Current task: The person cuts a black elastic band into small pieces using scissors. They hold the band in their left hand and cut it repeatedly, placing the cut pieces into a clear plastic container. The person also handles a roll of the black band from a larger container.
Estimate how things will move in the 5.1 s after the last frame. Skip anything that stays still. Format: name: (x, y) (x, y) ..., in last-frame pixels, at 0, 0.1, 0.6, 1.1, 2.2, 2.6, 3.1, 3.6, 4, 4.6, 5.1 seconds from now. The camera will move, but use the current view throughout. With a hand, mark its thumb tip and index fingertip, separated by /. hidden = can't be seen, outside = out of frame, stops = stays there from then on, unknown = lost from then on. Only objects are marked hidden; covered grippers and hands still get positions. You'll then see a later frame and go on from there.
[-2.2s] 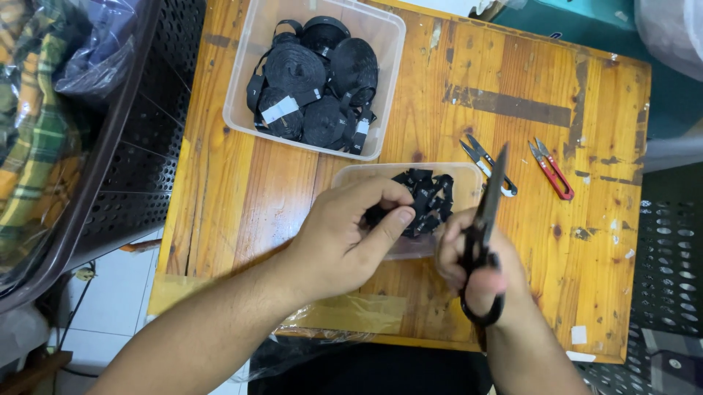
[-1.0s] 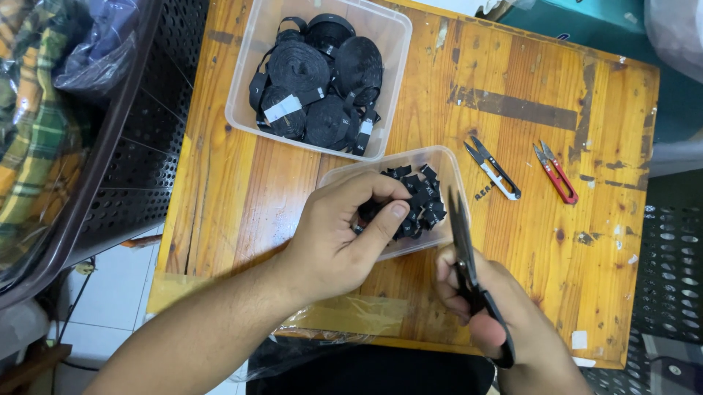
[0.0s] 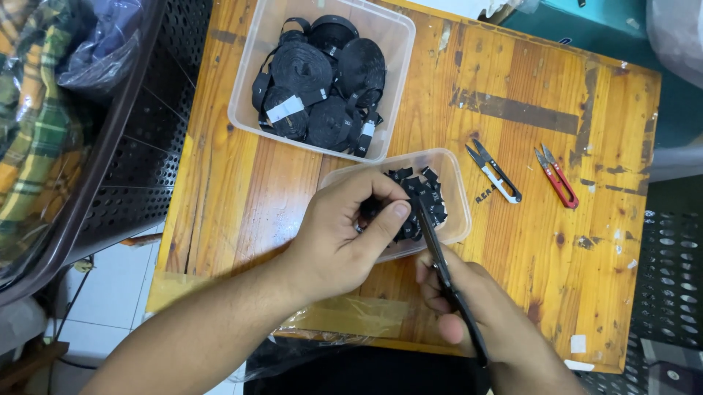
large black scissors: (443, 274) (439, 274) (434, 276) (433, 276) (498, 251) (512, 234) (539, 223) (522, 227) (448, 284) (439, 281) (438, 281)
black band strip: (373, 207) (374, 207) (370, 210) (369, 211) (385, 227) (420, 248) (441, 241) (382, 230) (365, 207) (368, 224) (368, 225)
left hand: (404, 204)/(403, 213) (403, 206)/(401, 215) (402, 204)/(394, 216) (403, 206)/(396, 217) (423, 226)/(426, 229) (436, 259)/(425, 248) (427, 247)/(436, 238) (415, 228)/(414, 236) (386, 198)/(381, 210) (395, 212)/(386, 223) (397, 213)/(388, 225)
right hand: (451, 327)/(417, 284) (442, 326)/(415, 280) (422, 318)/(409, 278) (412, 312)/(413, 280) (439, 290)/(465, 245) (436, 270)/(471, 235) (465, 243)/(499, 220) (488, 222)/(477, 241) (466, 346)/(413, 260) (435, 340)/(414, 279) (427, 329)/(418, 284)

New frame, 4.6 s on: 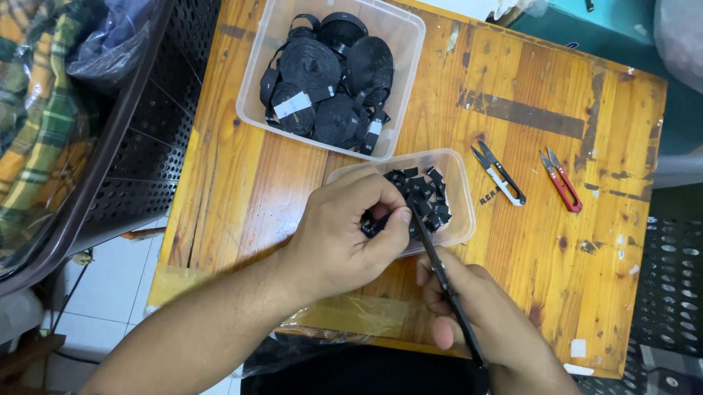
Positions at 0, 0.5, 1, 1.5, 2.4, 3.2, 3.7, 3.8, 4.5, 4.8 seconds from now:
large black scissors: (444, 281) (443, 281) (452, 279) (521, 229) (470, 274) (449, 278) (443, 274) (442, 274) (439, 267) (462, 262)
black band strip: (376, 222) (376, 223) (377, 224) (429, 250) (392, 201) (397, 198) (387, 209) (384, 210) (386, 211) (397, 211)
left hand: (404, 210)/(394, 222) (405, 212)/(396, 223) (412, 210)/(404, 222) (442, 260)/(439, 249) (412, 201)/(411, 206) (403, 201)/(404, 207) (409, 207)/(408, 219) (410, 212)/(407, 220) (411, 212)/(408, 223) (422, 218)/(425, 204)
right hand: (440, 339)/(418, 279) (432, 328)/(422, 284) (437, 323)/(424, 266) (444, 258)/(478, 226) (484, 335)/(446, 278) (462, 345)/(423, 279) (442, 330)/(423, 282) (441, 329)/(423, 280) (426, 317)/(423, 279) (455, 311)/(433, 267)

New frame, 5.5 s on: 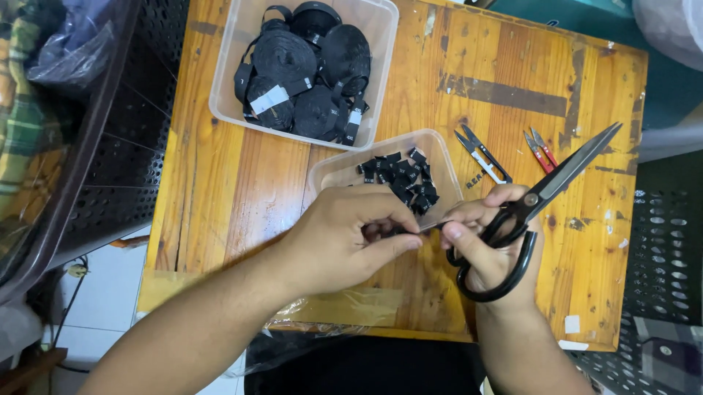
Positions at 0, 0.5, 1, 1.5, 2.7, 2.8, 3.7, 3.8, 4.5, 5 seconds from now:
large black scissors: (525, 206) (520, 205) (510, 206) (482, 281) (453, 279) (450, 278) (480, 254) (480, 261) (483, 264) (483, 274)
black band strip: (428, 229) (424, 234) (414, 247) (371, 227) (384, 245) (384, 249) (386, 222) (387, 222) (388, 221) (397, 228)
left hand: (421, 242)/(416, 238) (408, 248)/(400, 243) (402, 264)/(432, 260) (381, 247)/(413, 218) (387, 267)/(420, 237) (384, 267)/(420, 237) (389, 240)/(409, 220) (384, 242)/(414, 217) (400, 234)/(406, 224) (385, 240)/(422, 217)
right hand: (449, 229)/(489, 207) (448, 232)/(482, 207) (440, 235)/(473, 206) (511, 344)/(462, 285) (438, 256)/(441, 302) (444, 278)/(437, 297) (502, 311)/(450, 259) (504, 320)/(446, 264) (504, 332)/(453, 266) (507, 340)/(451, 274)

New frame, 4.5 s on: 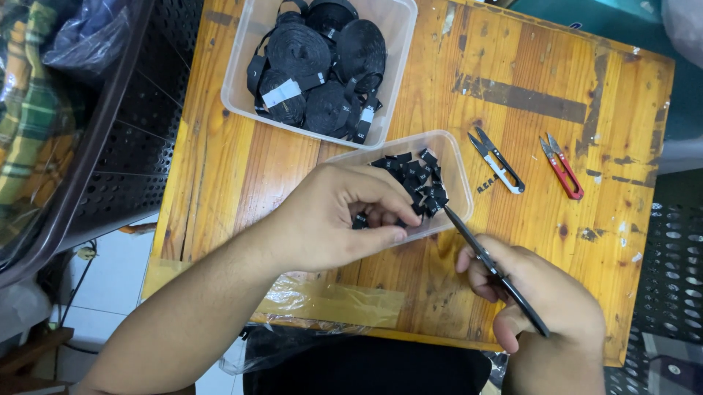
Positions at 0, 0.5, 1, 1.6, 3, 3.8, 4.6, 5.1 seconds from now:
large black scissors: (493, 269) (493, 279) (484, 293) (475, 288) (465, 284) (497, 272) (519, 234) (520, 230)
black band strip: (400, 221) (409, 228) (410, 237) (409, 237) (408, 240) (394, 217) (382, 203) hidden
left hand: (412, 235)/(418, 224) (396, 240)/(435, 218) (399, 251)/(434, 221) (396, 250)/(434, 224) (393, 249)/(437, 235) (389, 213)/(425, 200) (396, 205)/(402, 200) (389, 231)/(373, 219)
right hand: (513, 340)/(461, 270) (515, 349)/(459, 277) (524, 368)/(459, 300) (511, 365)/(450, 299) (452, 333)/(443, 292) (518, 347)/(463, 272) (507, 287)/(482, 227) (504, 280)/(481, 223)

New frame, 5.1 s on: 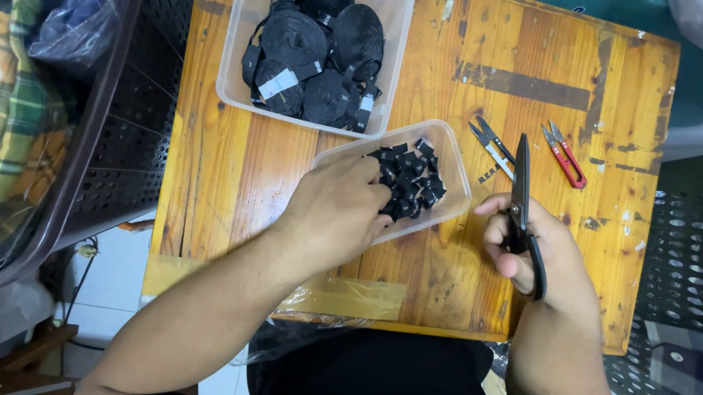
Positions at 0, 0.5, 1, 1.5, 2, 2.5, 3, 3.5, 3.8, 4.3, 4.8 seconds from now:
large black scissors: (521, 219) (525, 221) (522, 218) (525, 215) (513, 208) (517, 197) (511, 205) (503, 193) (506, 193) (507, 194) (499, 202)
roll of black band: (358, 35) (358, 35) (358, 35) (358, 35) (358, 35) (358, 35) (358, 35) (358, 35) (358, 35) (369, 30) (335, 43)
left hand: (388, 223)/(372, 211) (379, 195)/(378, 208) (386, 188)/(404, 169) (144, 26)/(134, 24) (260, 73)/(272, 63) (239, 56)/(260, 43) (269, 59)/(284, 54) (336, 111)/(341, 110) (331, 96)/(339, 79) (362, 38)/(343, 1) (318, 52)/(311, 30)
right hand: (504, 269)/(481, 213) (503, 268)/(483, 211) (494, 262)/(482, 211) (481, 242)/(486, 202) (473, 219)/(494, 181) (483, 199)/(499, 172) (482, 218)/(506, 165) (477, 199)/(500, 169) (486, 202)/(499, 181) (486, 199)/(502, 168) (479, 203)/(514, 196)

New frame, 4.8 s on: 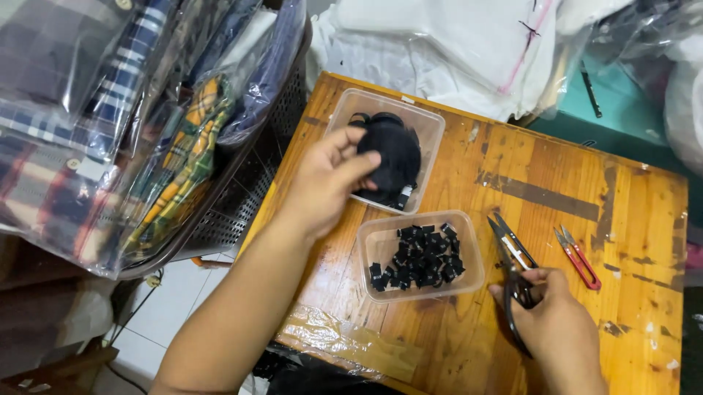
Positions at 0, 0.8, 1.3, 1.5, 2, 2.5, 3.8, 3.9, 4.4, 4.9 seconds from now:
large black scissors: (513, 287) (486, 274) stops
roll of black band: (389, 156) (378, 214) (406, 238) (406, 232) (409, 236) (418, 242) stops
left hand: (378, 159)/(376, 147) (367, 207)/(392, 180) (399, 230)/(420, 206) (400, 223)/(417, 198) (404, 225)/(421, 197) (417, 262)/(442, 209) (414, 262)/(434, 224) (408, 260)/(434, 225) (413, 257)/(433, 209) (421, 272)/(426, 226)
right hand: (495, 286)/(529, 285) (440, 288)/(458, 238) (431, 259)/(436, 227) (435, 249)/(437, 233) (441, 248)/(446, 251) (440, 249)/(448, 254) (428, 250)/(435, 251) (426, 252)/(434, 252) (429, 244)/(440, 240) (433, 233)/(449, 235)

